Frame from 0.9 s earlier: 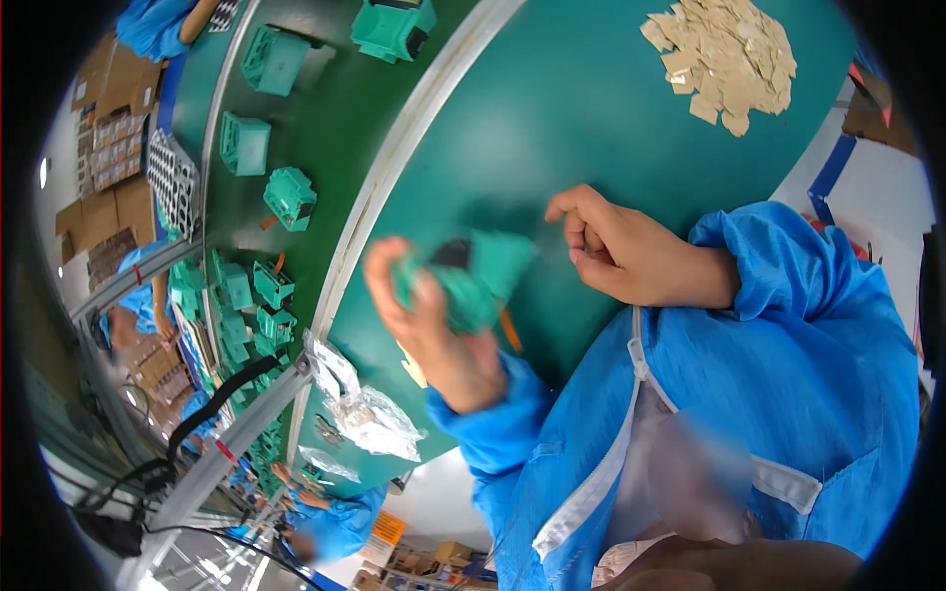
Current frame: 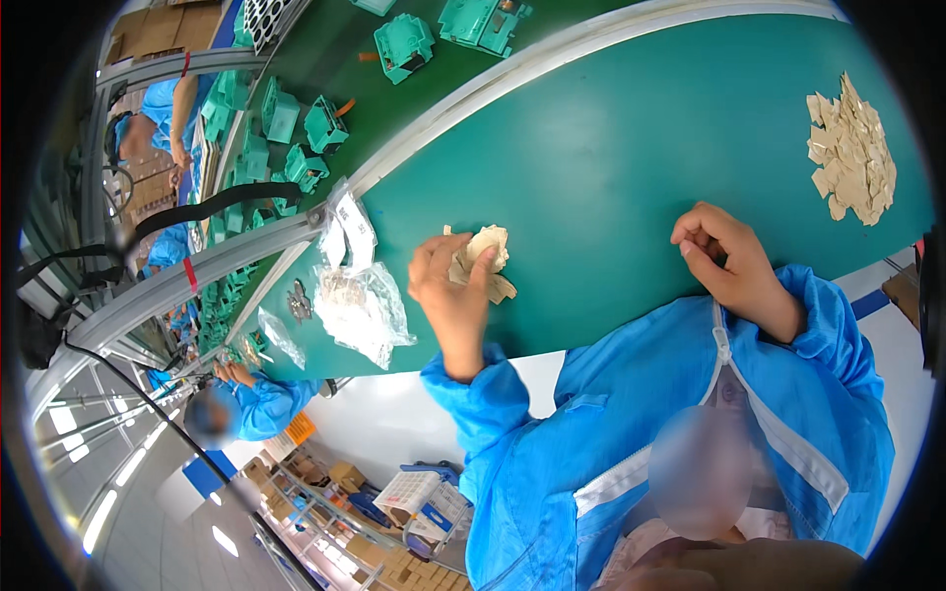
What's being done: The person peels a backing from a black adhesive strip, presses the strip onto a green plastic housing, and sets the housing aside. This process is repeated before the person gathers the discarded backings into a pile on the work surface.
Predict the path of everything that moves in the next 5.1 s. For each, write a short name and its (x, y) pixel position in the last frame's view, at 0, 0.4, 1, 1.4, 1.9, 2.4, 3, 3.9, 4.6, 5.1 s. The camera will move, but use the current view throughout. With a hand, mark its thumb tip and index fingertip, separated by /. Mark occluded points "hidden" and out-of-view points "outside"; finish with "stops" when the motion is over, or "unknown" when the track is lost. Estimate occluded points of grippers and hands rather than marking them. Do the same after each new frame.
black adhesive strip: hidden (443, 266) (596, 248) (642, 239) (646, 238) (659, 240) (661, 237) (652, 224) (646, 200) (649, 202)
larger beige backing paper: hidden hidden hidden hidden hidden hidden hidden (666, 227) (790, 196) (790, 196)
left hand: (480, 248)/(464, 237) (462, 241)/(455, 238) (588, 259)/(589, 249) (636, 261)/(637, 248) (642, 255)/(642, 231) (650, 256)/(653, 242) (653, 253)/(658, 245) (649, 233)/(649, 224) (641, 216)/(644, 211) (640, 217)/(644, 210)
right hand: (687, 250)/(680, 242) (687, 244)/(680, 240) (643, 255)/(642, 248) (663, 258)/(669, 246) (673, 246)/(678, 235) (670, 247)/(678, 236) (679, 237)/(682, 229) (690, 215)/(690, 202) (664, 222)/(669, 210) (665, 224)/(670, 212)

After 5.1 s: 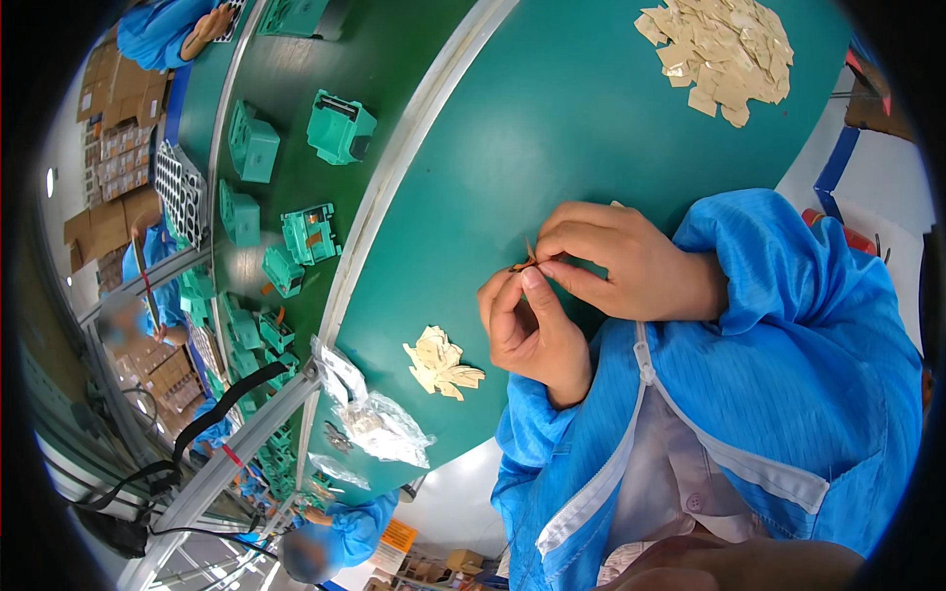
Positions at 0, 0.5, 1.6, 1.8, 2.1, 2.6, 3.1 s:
black adhesive strip: (528, 260) (533, 259) (505, 289) (595, 320) (623, 335) hidden hidden
small beige backing paper: hidden hidden (588, 224) (598, 220) (614, 214) (641, 205) (641, 205)
left hand: (530, 276)/(529, 268) (534, 271)/(536, 268) (504, 300)/(495, 293) (573, 323)/(508, 293) (613, 324)/(523, 254) (559, 233)/(520, 200) (567, 218)/(544, 186)
right hand: (550, 272)/(550, 258) (553, 273)/(558, 259) (606, 228)/(590, 224) (624, 215)/(603, 209) (625, 318)/(611, 302) outside unknown

